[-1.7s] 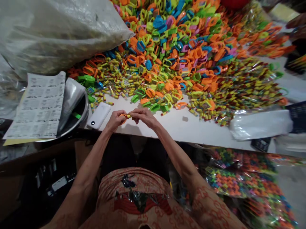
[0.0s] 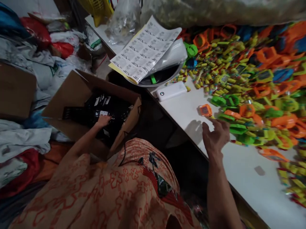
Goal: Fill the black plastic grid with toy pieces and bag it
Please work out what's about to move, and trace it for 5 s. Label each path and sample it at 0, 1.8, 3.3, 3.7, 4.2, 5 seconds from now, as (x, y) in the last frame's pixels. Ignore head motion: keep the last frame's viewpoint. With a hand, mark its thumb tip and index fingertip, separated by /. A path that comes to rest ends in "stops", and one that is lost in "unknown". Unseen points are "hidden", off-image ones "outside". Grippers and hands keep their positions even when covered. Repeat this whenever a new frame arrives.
black plastic grid: (98, 114) (197, 109) (191, 110) (191, 114) (197, 115) (194, 111)
orange toy watch piece: (205, 111) (224, 114) (223, 110) (221, 96) (201, 92) (185, 88)
left hand: (115, 123)/(112, 120) (209, 97)/(203, 96) (194, 95)/(195, 90) (185, 104)/(190, 93) (187, 104)/(189, 90) (187, 101)/(186, 94)
right hand: (204, 123)/(208, 117) (211, 120)/(216, 124) (209, 117)/(213, 118) (204, 102)/(205, 103) (188, 96)/(189, 97) (221, 105)/(220, 97)

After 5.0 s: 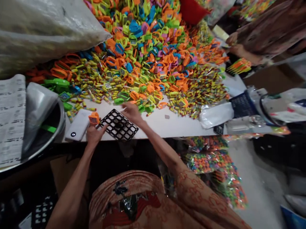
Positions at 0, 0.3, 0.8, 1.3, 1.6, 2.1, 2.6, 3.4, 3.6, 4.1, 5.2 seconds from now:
black plastic grid: (118, 125) (119, 126) (120, 129) (120, 131) (122, 128) (122, 129) (121, 129) (124, 127) (124, 127) (123, 129) (123, 130)
green toy watch piece: hidden hidden (113, 111) (104, 117) (101, 114) (103, 113) (104, 114) (108, 113) (108, 113) (109, 113) (108, 116)
green toy watch piece: hidden (126, 115) (126, 115) (126, 115) (127, 115) (120, 108) (109, 112) hidden hidden hidden hidden
orange toy watch piece: hidden hidden hidden hidden hidden hidden (130, 105) (124, 103) (118, 104) (113, 110) (112, 112)
left hand: (106, 125)/(101, 119) (103, 124)/(101, 119) (104, 125)/(103, 122) (104, 125)/(103, 124) (100, 124)/(90, 114) (108, 112)/(104, 111) (110, 115)/(104, 107) (115, 113)/(109, 108) (115, 113)/(109, 107) (115, 113)/(110, 104) (113, 115)/(111, 106)
right hand: (123, 112)/(118, 108) (147, 103)/(142, 103) (107, 118)/(109, 118) (105, 123)/(104, 124) (132, 118)/(130, 116) (118, 118)/(119, 116) (110, 120)/(108, 119) (124, 111)/(123, 108) (114, 111)/(115, 111) (118, 114)/(116, 113) unknown

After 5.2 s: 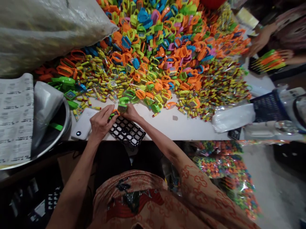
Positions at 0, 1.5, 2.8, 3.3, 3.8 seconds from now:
black plastic grid: (127, 130) (127, 120) (128, 119) (129, 120) (130, 122)
green toy watch piece: (112, 116) (111, 107) (108, 104) (108, 105) (109, 106)
orange toy watch piece: (116, 113) (115, 101) (113, 95) (114, 97) (116, 98)
orange toy watch piece: hidden (134, 106) (111, 115) stops
lime toy watch piece: hidden hidden hidden (142, 99) (133, 102)
left hand: (117, 114)/(115, 105) (111, 118)/(110, 115) (111, 118)/(109, 118) unknown

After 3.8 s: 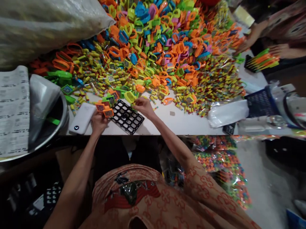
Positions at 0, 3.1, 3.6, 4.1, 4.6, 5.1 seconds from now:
black plastic grid: (127, 118) (124, 126) (124, 125) (125, 124) (124, 126) (127, 121)
left hand: (109, 115)/(108, 114) (116, 107)/(118, 100) (116, 109)/(115, 103) (115, 112)/(115, 100) (116, 113)/(116, 99) (116, 109)/(115, 103)

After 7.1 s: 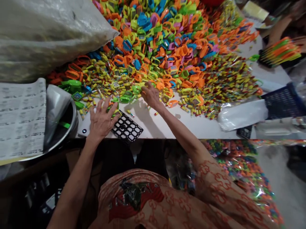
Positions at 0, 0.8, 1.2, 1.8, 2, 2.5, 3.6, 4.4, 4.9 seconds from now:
black plastic grid: (126, 127) (126, 128) (127, 123) (127, 125) (126, 125) (127, 124) (127, 123) stops
left hand: (119, 115)/(118, 105) (117, 114)/(117, 103) (119, 108)/(118, 98) (108, 114)/(106, 104) (108, 116)/(107, 105) unknown
right hand: (142, 93)/(140, 94) (125, 112)/(122, 112) (141, 97)/(137, 96) (119, 125)/(121, 123) (118, 127)/(119, 126) (132, 108)/(128, 107) (120, 123)/(122, 123) (136, 88)/(137, 87) (142, 115)/(142, 115)

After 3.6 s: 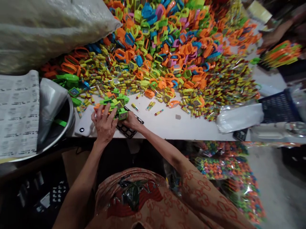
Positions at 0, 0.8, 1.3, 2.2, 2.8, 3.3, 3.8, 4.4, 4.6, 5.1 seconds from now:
orange toy watch piece: hidden hidden (136, 106) (126, 107) (127, 112) (125, 113) (120, 109) stops
green toy watch piece: hidden hidden hidden hidden hidden hidden hidden (149, 76) (141, 98) (138, 102)
right hand: (120, 121)/(122, 121) (139, 85)/(139, 84) (143, 114)/(143, 113) (122, 113)/(123, 113) (122, 117)/(124, 116) (123, 117)/(122, 116) (154, 89)/(154, 89) (147, 83)/(148, 80) (137, 102)/(139, 99) (131, 110)/(132, 110)

